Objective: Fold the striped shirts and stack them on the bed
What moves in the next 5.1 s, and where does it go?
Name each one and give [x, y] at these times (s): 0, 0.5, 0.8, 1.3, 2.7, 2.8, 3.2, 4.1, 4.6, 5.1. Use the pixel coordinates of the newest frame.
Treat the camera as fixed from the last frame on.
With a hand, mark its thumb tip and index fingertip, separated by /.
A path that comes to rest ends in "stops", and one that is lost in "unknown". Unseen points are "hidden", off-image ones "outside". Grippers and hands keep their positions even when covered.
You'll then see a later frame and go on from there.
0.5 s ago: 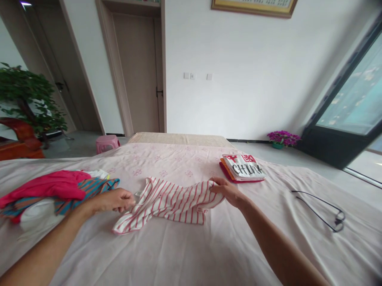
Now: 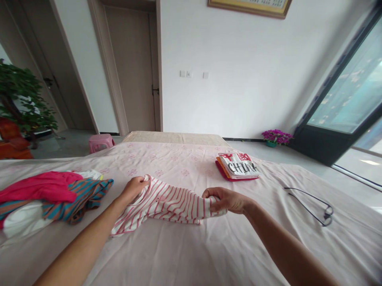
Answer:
white shirt with red stripes: [167, 204] [171, 141] [175, 176] [175, 177] [172, 205] [172, 206] [177, 204] [177, 204] [174, 202] [175, 192]
left hand: [150, 180]/[145, 183] [126, 134]/[124, 133] [131, 186]/[134, 185] [139, 191]/[141, 188] [159, 176]/[157, 169] [156, 176]/[154, 168] [159, 181]/[159, 173] [132, 240]/[139, 221] [119, 233]/[125, 230] [133, 205]/[134, 199]
right hand: [211, 212]/[205, 203] [218, 150]/[214, 140] [217, 190]/[206, 184] [210, 190]/[207, 190] [182, 175]/[184, 167] [190, 172]/[191, 165] [197, 176]/[201, 168] [226, 226]/[221, 218] [224, 222]/[224, 227] [215, 201]/[214, 194]

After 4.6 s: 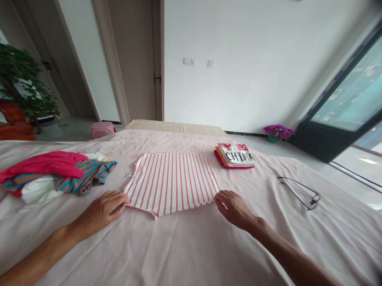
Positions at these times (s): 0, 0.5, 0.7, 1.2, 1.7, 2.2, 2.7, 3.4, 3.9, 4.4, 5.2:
white shirt with red stripes: [173, 182] [174, 174] [173, 175] [172, 177] [172, 176] [172, 176] [173, 177] [171, 181] [171, 183] [171, 183] [176, 184]
left hand: [124, 204]/[129, 203] [135, 183]/[136, 179] [132, 186]/[135, 181] [145, 189]/[150, 185] [157, 182]/[157, 183] [170, 193]/[173, 181] [141, 196]/[146, 182] [143, 158]/[141, 156] [136, 169]/[137, 168] [132, 171]/[138, 173] [155, 178]/[158, 171]
right hand: [218, 200]/[217, 204] [210, 184]/[210, 178] [212, 183]/[209, 177] [210, 186]/[206, 180] [208, 183]/[209, 184] [173, 199]/[173, 182] [204, 187]/[202, 175] [197, 155]/[194, 154] [203, 167]/[198, 169] [207, 170]/[201, 171] [202, 171]/[200, 166]

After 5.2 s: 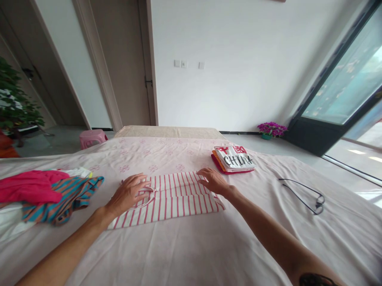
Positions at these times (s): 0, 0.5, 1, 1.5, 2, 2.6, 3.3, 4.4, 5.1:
left hand: [148, 193]/[151, 184] [149, 190]/[152, 191] [159, 181]/[162, 176] [143, 190]/[139, 178] [127, 192]/[134, 185] [132, 198]/[147, 192] [139, 190]/[139, 194] [142, 194]/[143, 186] [138, 193]/[141, 189]
right hand: [200, 180]/[197, 175] [206, 185]/[199, 185] [168, 185]/[171, 174] [193, 181]/[196, 172] [197, 180]/[200, 172] [197, 180]/[200, 172] unknown

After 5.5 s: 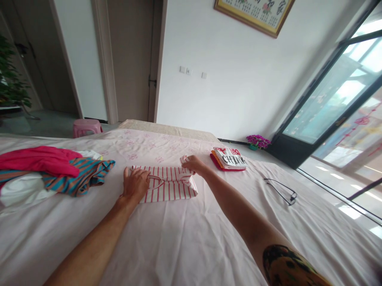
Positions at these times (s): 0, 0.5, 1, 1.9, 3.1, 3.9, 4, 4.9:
white shirt with red stripes: [167, 183] [162, 183] [161, 183] [191, 181] [171, 182] [177, 181] [177, 180] [174, 183]
left hand: [148, 176]/[151, 174] [148, 175]/[154, 173] [170, 189]/[170, 178] [172, 181]/[175, 173] [159, 182]/[158, 169] [160, 195]/[168, 195] [160, 196]/[167, 197] [170, 181]/[168, 171]
right hand: [184, 168]/[185, 167] [174, 165]/[172, 167] [173, 175]/[172, 166] unknown

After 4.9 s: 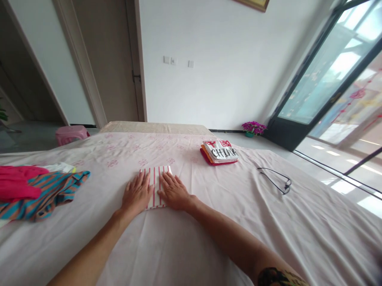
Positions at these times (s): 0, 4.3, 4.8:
white shirt with red stripes: [156, 188] [222, 152] [221, 152]
left hand: [152, 186]/[149, 175] [135, 186]/[141, 185] [137, 187]/[142, 185]
right hand: [159, 192]/[160, 178] [210, 144]/[209, 142] [212, 143]/[213, 141]

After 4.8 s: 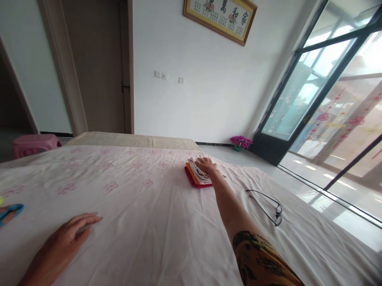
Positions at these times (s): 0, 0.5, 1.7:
teal and orange striped shirt: [10, 213] [10, 213] [20, 193]
left hand: [90, 226]/[100, 220] [82, 226]/[97, 213] outside/[13, 195]
right hand: [196, 161]/[198, 158] [169, 177]/[169, 168] [146, 210]/[145, 199]

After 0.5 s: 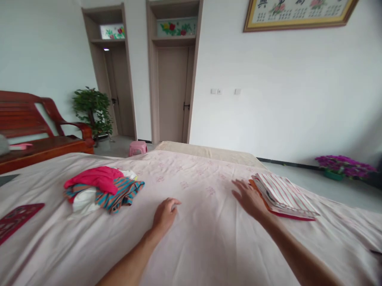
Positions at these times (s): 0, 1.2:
teal and orange striped shirt: [124, 192] [140, 177]
left hand: [173, 209]/[180, 204] [150, 179]/[152, 177]
right hand: [235, 191]/[233, 183] [215, 216]/[212, 205]

